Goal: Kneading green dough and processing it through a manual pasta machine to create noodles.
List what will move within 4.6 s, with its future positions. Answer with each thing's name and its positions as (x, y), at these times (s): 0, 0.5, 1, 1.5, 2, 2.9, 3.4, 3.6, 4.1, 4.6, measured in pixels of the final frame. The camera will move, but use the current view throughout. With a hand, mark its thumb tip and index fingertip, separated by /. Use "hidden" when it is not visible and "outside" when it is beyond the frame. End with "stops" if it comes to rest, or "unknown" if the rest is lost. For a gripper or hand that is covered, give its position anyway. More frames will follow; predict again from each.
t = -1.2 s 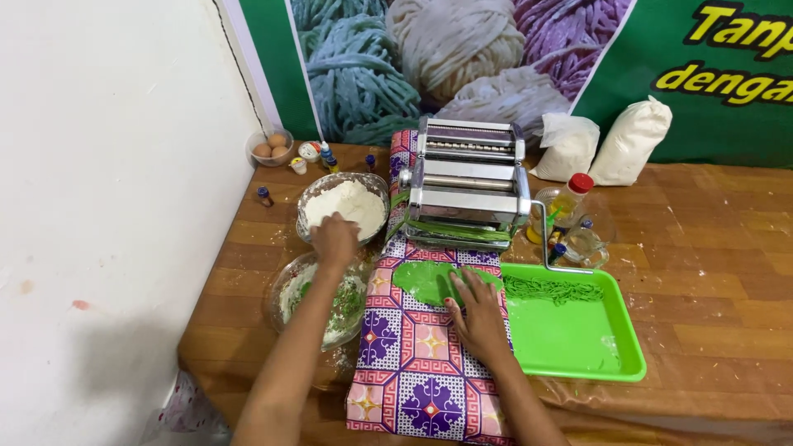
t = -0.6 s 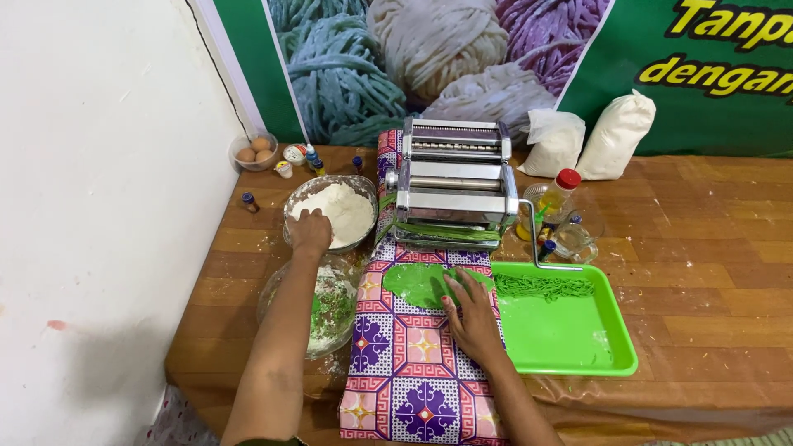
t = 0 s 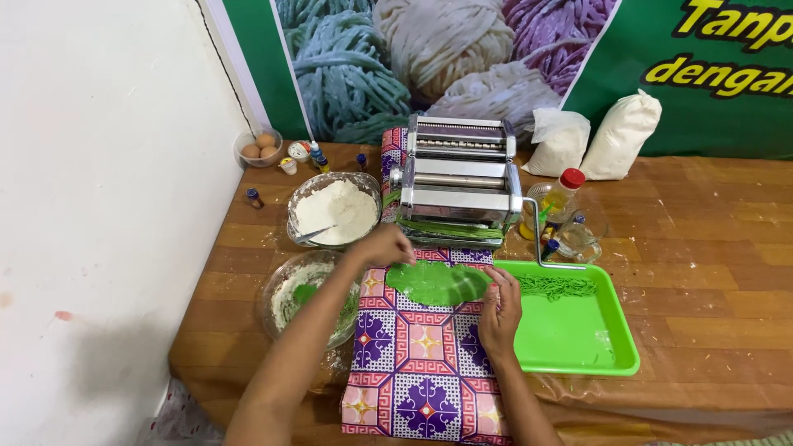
flat green dough sheet: (437, 284) (437, 284) (446, 282) (439, 284) (464, 284) (467, 283) (467, 283) (469, 282) (447, 286) (447, 289)
left hand: (413, 263)/(412, 261) (458, 278)/(459, 278) (396, 285)/(408, 254) (386, 279)/(388, 241) (418, 287)/(421, 262) (442, 275)/(433, 254) (445, 273)/(432, 258) (449, 276)/(436, 264) (407, 277)/(399, 252) (428, 293)/(425, 263)
right hand: (490, 284)/(485, 269) (496, 284)/(488, 269) (416, 321)/(419, 280) (398, 301)/(407, 263) (422, 306)/(428, 267) (452, 303)/(461, 272) (447, 310)/(458, 275) (446, 314)/(455, 276) (425, 331)/(422, 293) (442, 316)/(471, 279)

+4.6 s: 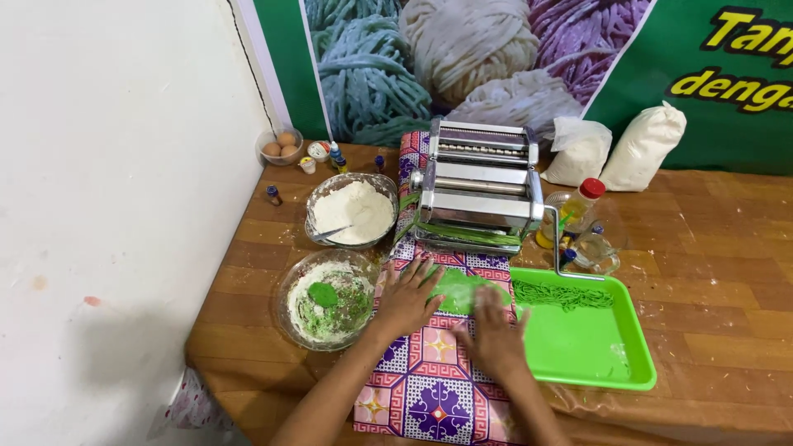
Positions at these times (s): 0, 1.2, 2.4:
left hand: (441, 297)/(439, 267) (417, 177)/(417, 173) (415, 183)/(416, 161)
right hand: (455, 320)/(485, 285) (525, 192)/(540, 187) (528, 193)/(537, 186)

